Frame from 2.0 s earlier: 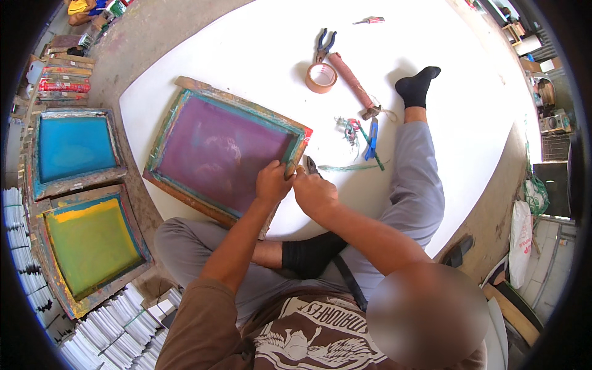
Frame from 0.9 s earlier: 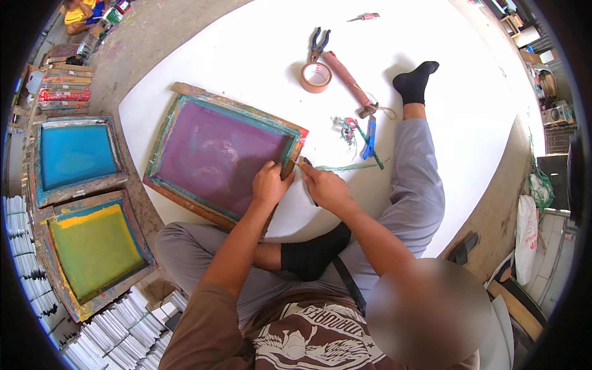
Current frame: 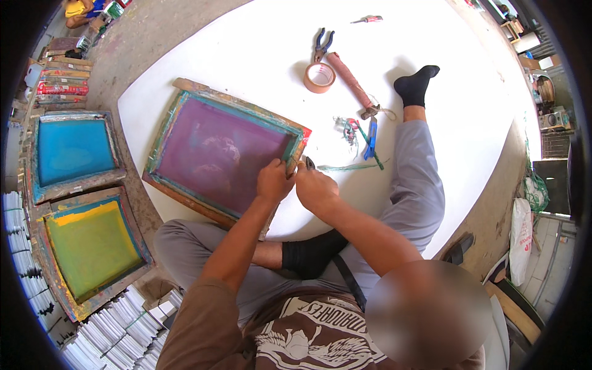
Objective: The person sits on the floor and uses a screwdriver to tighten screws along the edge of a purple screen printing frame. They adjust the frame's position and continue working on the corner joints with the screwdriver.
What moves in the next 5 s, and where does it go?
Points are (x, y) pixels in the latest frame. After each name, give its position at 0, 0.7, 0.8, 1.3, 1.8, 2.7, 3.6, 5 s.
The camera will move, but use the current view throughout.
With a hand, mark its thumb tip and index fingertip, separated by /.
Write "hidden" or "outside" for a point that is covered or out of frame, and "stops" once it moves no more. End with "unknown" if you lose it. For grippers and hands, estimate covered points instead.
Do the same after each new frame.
right hand: (304, 181)/(305, 171) (306, 180)/(304, 165) (308, 181)/(305, 166) (303, 179)/(301, 164) (307, 171)/(299, 171) (314, 175)/(310, 163) (309, 181)/(309, 167) (305, 174)/(303, 159)

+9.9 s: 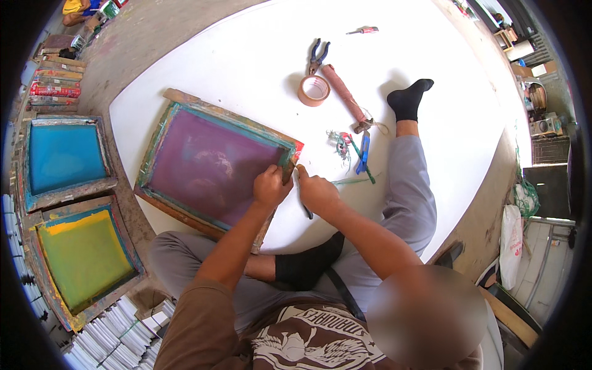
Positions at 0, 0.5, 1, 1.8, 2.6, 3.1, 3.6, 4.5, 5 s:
right hand: (307, 184)/(304, 168) (304, 185)/(302, 170) (300, 178)/(296, 170) (304, 178)/(303, 164) (301, 180)/(302, 168) (296, 178)/(298, 164) (306, 174)/(306, 160) (299, 174)/(300, 155) (306, 173)/(304, 154)

